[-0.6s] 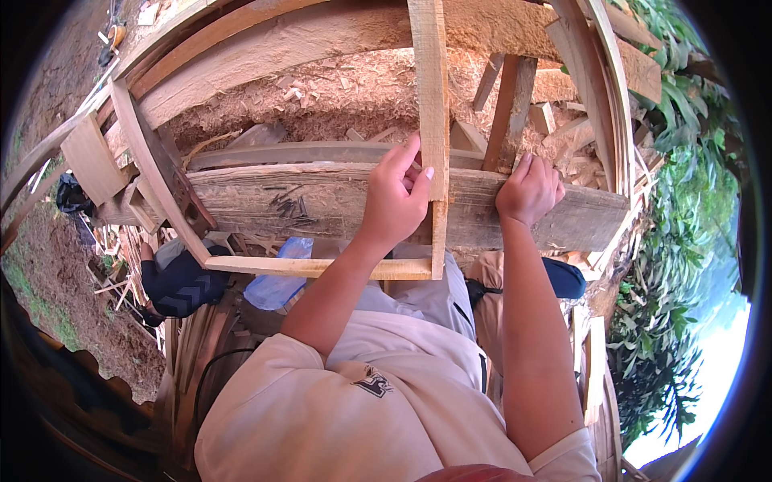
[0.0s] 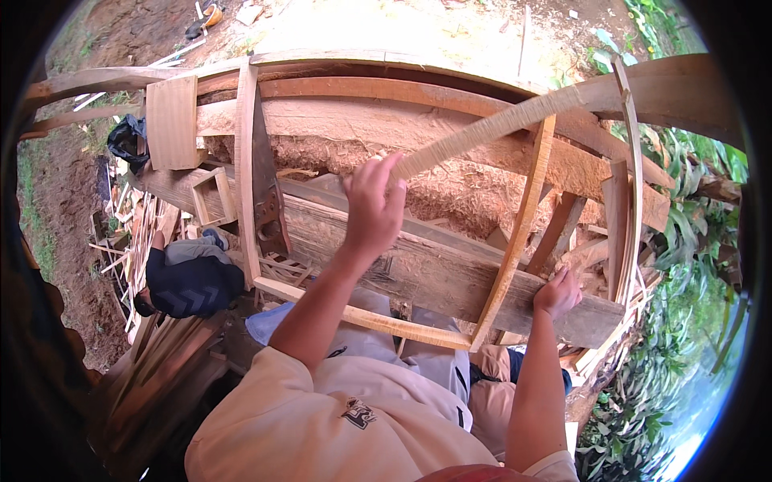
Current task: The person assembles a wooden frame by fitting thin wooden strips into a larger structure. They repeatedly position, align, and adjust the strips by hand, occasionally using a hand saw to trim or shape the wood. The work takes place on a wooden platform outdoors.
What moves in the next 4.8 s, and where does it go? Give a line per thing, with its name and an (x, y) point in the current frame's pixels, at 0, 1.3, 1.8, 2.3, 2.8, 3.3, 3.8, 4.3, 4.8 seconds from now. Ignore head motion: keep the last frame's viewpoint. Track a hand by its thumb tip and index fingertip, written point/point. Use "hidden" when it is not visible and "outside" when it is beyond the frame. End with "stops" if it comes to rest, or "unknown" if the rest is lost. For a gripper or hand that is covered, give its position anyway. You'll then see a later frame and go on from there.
thin pale wooden strip: (495, 125) (448, 80) (453, 83) (442, 97) (510, 174) (519, 168) (521, 159) stops
left hand: (403, 180)/(403, 155) (382, 72)/(383, 53) (381, 73)/(381, 54) (363, 126)/(364, 122) (492, 237)/(494, 230) (510, 215)/(507, 194) (511, 203)/(507, 182) (512, 198)/(508, 178) (515, 195)/(512, 175)

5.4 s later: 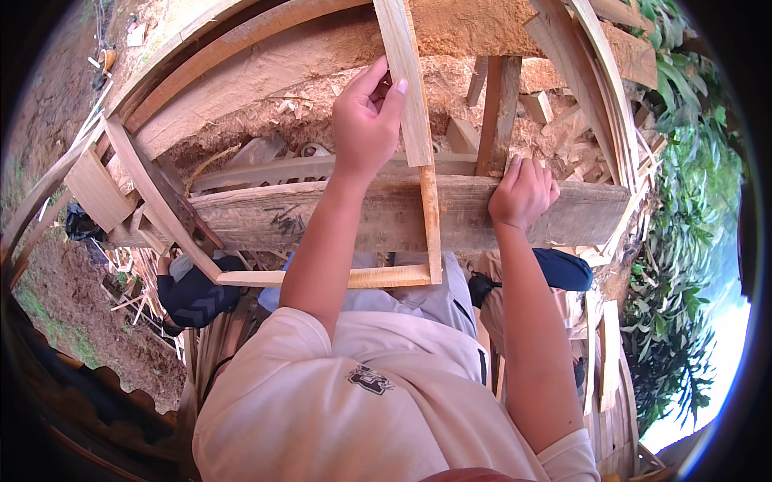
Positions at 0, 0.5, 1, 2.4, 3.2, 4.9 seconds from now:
thin pale wooden strip: (399, 48) (400, 49) (386, 35) (138, 142) (131, 185) (144, 143)
left hand: (405, 83)/(396, 57) (404, 78)/(395, 52) (384, 87)/(384, 69) (155, 179)/(149, 165) (114, 206)/(119, 198) (142, 152)/(137, 139)
right hand: (518, 159)/(515, 167) (517, 156)/(515, 164) (521, 155)/(519, 165) (111, 101)/(123, 89) (137, 140)/(152, 134) (185, 111)/(189, 111)

